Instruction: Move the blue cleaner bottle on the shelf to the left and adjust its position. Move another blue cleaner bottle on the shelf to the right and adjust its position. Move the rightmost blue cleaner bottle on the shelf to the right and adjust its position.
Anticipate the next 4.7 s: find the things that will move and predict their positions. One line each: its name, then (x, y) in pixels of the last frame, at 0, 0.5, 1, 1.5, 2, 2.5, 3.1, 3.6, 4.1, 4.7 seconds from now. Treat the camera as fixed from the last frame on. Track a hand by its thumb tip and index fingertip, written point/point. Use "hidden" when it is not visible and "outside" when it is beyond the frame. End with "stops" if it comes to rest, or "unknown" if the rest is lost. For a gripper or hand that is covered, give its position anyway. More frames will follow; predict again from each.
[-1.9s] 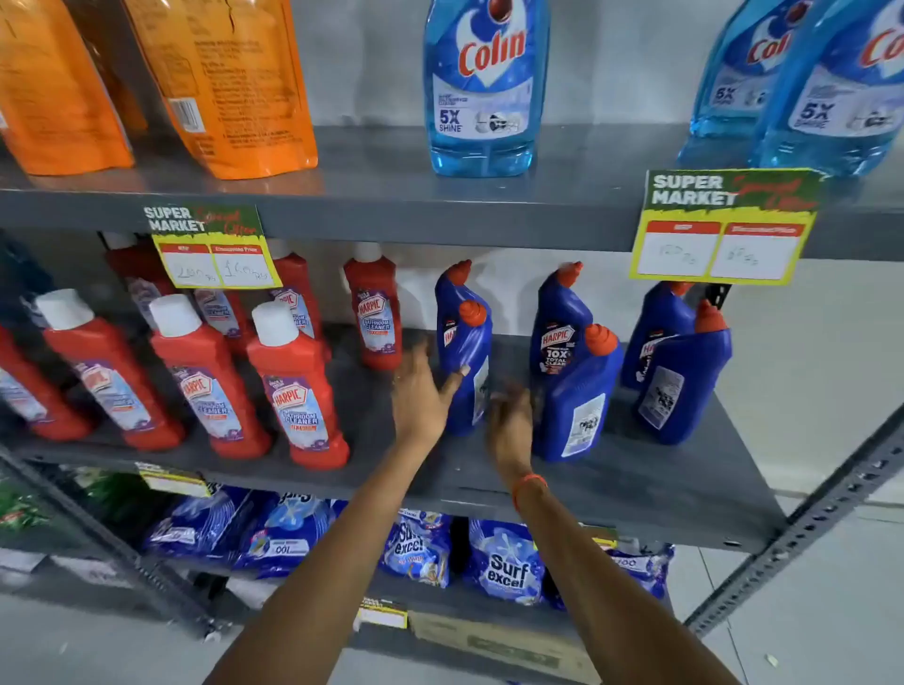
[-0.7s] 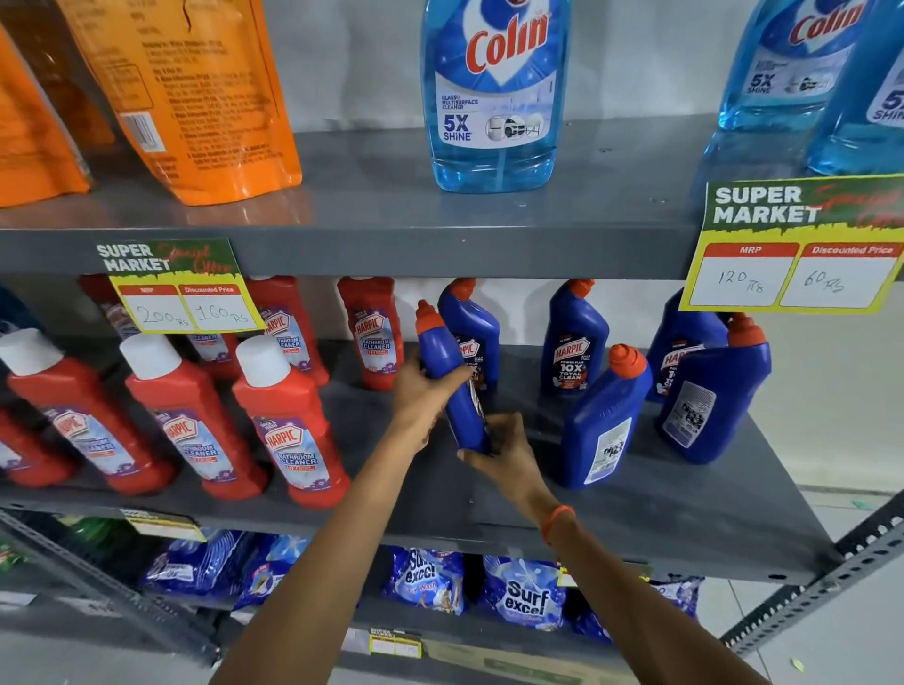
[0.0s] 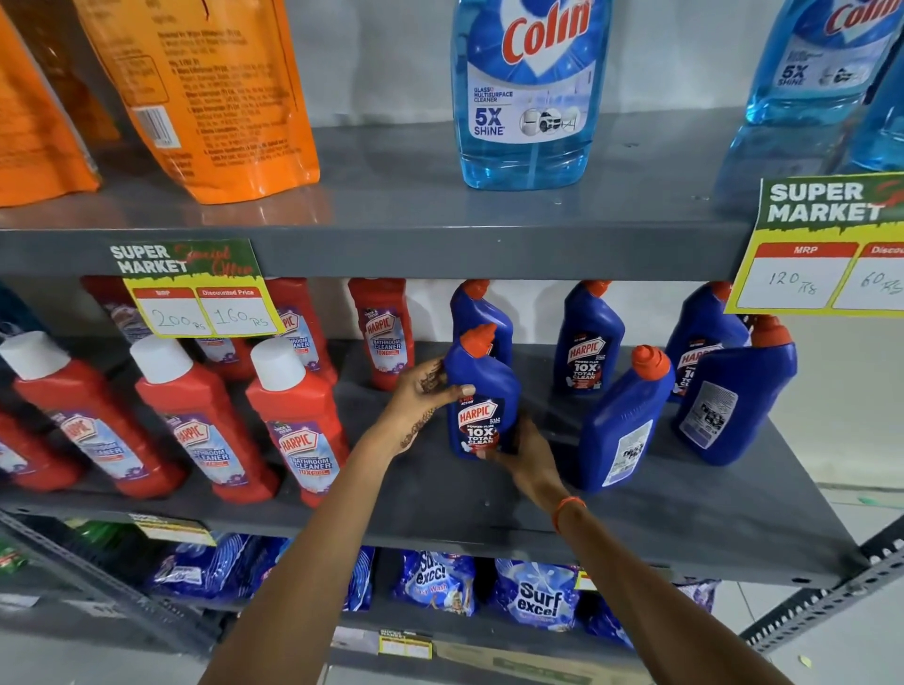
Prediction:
blue Harpic bottle with red cap: (623, 422) (623, 422) (623, 422) (618, 410) (630, 392) (631, 387) (628, 385) (606, 394) (617, 391) (613, 389)
left hand: (469, 393)/(464, 364) (477, 402)/(453, 354) (606, 417)/(581, 371) (644, 417)/(604, 404) (639, 385)/(622, 356) (663, 386)/(622, 344) (632, 364)/(610, 366) (619, 399)/(606, 367) (652, 393)/(584, 338) (716, 400)/(716, 345)
right hand: (473, 451)/(498, 418) (476, 456)/(507, 426) (612, 444)/(629, 422) (590, 480)/(632, 419) (620, 456)/(620, 419) (622, 449)/(628, 416) (616, 458)/(624, 404) (621, 448)/(615, 407) (667, 425)/(670, 396) (708, 438)/(726, 420)

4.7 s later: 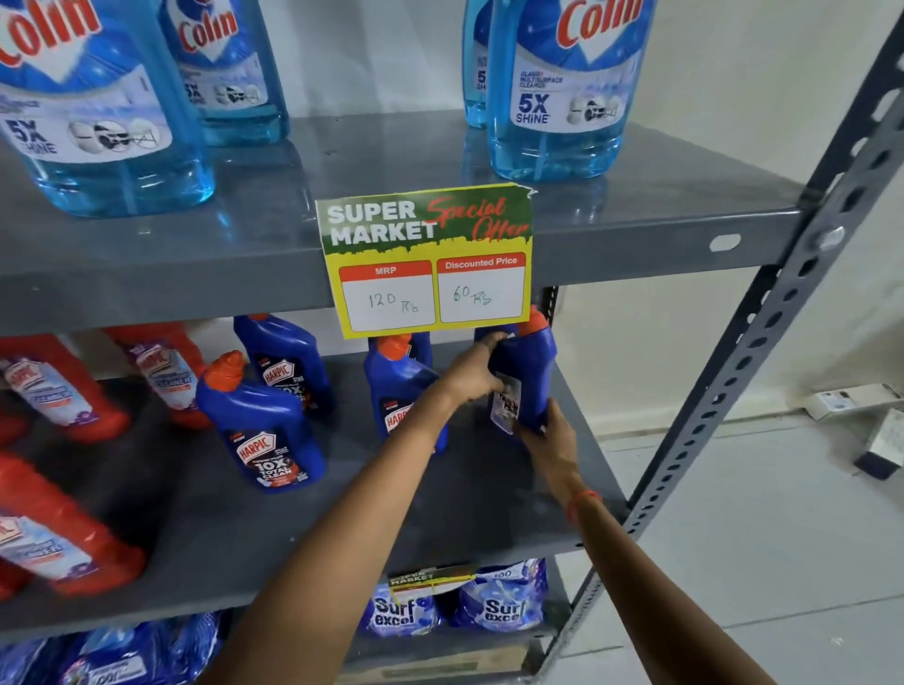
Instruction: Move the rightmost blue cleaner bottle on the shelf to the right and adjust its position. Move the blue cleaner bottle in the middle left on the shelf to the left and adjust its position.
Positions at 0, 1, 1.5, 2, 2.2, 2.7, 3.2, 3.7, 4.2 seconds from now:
blue Harpic bottle with red cap: (403, 395) (403, 395) (403, 395) (403, 395) (403, 395) (403, 395) (403, 395) (411, 391) (413, 461)
blue Harpic bottle with red cap: (523, 376) (539, 387) (533, 404) (546, 422) (559, 447) (560, 447) (563, 457) stops
left hand: (504, 390)/(505, 336) (529, 371)/(529, 359) (544, 416)/(513, 390) (537, 480)/(521, 450) (554, 508)/(532, 475) (556, 512)/(530, 478) (440, 450)/(429, 424) (402, 433)/(388, 408) (392, 507)/(381, 470)
right hand: (506, 426)/(524, 405) (530, 434)/(543, 397) (546, 428)/(546, 393) (572, 471)/(563, 439) (583, 505)/(569, 468) (580, 508)/(574, 470) (504, 478)/(513, 431) (435, 444)/(437, 419) (440, 524)/(444, 487)

